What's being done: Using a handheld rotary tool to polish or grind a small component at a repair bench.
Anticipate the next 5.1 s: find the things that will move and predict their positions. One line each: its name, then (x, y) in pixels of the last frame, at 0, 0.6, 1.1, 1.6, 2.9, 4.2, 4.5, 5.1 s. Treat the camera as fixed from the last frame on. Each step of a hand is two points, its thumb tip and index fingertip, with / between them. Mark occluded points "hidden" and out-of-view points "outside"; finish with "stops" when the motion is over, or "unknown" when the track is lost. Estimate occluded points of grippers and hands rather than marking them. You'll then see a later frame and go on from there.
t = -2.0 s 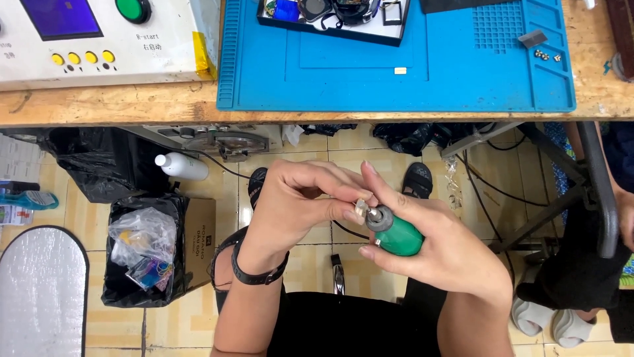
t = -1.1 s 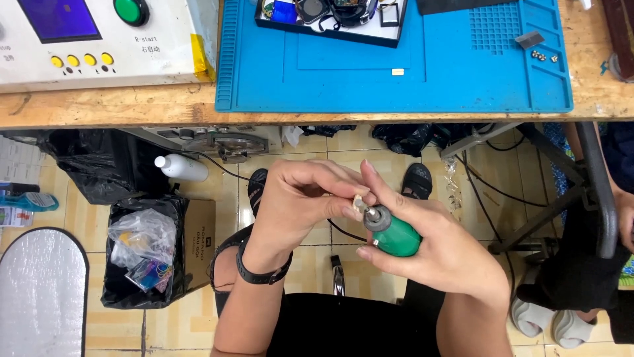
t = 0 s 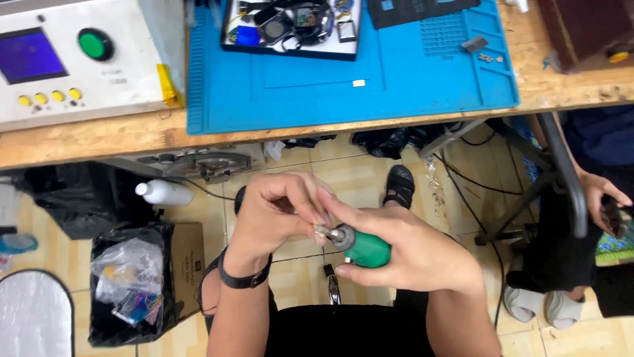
green rotary tool: (363, 247) (374, 244) (389, 241) (365, 248) stops
small cream rectangular component: (320, 233) (313, 226) (338, 228) (317, 237) stops
left hand: (323, 235)/(312, 223) (322, 226)/(313, 217) (339, 230)/(335, 218) (319, 242)/(310, 229) stops
right hand: (336, 274)/(315, 192) (359, 270)/(333, 192) (358, 269)/(340, 182) (343, 277)/(320, 195) stops

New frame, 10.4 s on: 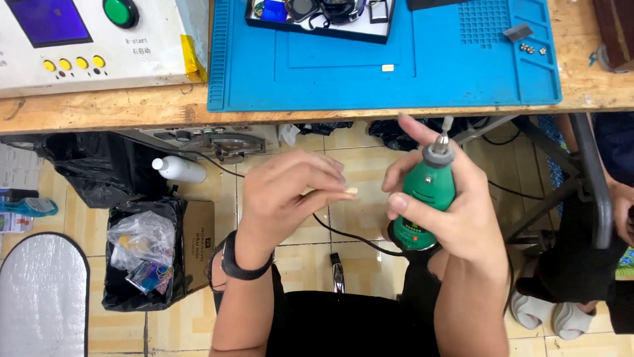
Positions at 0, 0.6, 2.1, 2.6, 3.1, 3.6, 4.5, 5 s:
green rotary tool: (426, 193) (405, 185) (404, 190) (392, 225) (371, 252) (370, 248) (370, 241) (368, 242)
small cream rectangular component: (352, 190) (366, 183) (370, 192) (327, 218) (316, 224) (326, 226) (329, 216) (325, 213)
left hand: (353, 199)/(341, 190) (364, 181)/(355, 185) (366, 195)/(368, 186) (326, 215)/(322, 208) (311, 214)/(309, 215) (321, 218)/(317, 213) (321, 210)/(322, 202) (320, 213)/(317, 200)
right hand: (391, 197)/(405, 121) (370, 184)/(375, 139) (374, 195)/(373, 151) (362, 261)/(344, 179) (341, 284)/(337, 177) (340, 276)/(336, 178) (341, 267)/(337, 170) (338, 269)/(335, 172)

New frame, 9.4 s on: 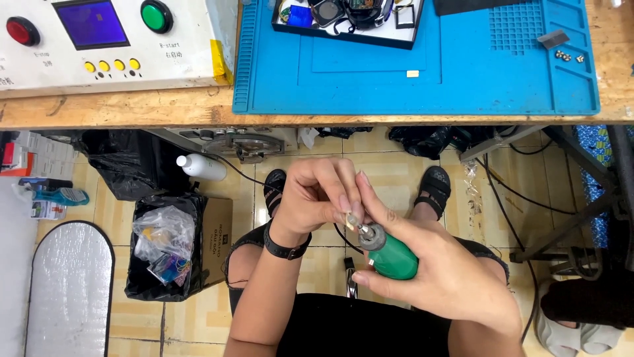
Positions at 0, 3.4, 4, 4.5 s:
green rotary tool: (389, 252) (489, 255) (423, 243) (413, 239)
small cream rectangular component: (350, 221) (320, 200) (389, 220) (377, 214)
left hand: (347, 221)/(345, 208) (317, 218)/(333, 193) (388, 224)/(392, 209) (375, 217)/(378, 204)
right hand: (358, 277)/(358, 179) (470, 286)/(453, 183) (389, 266)/(388, 178) (383, 264)/(378, 179)

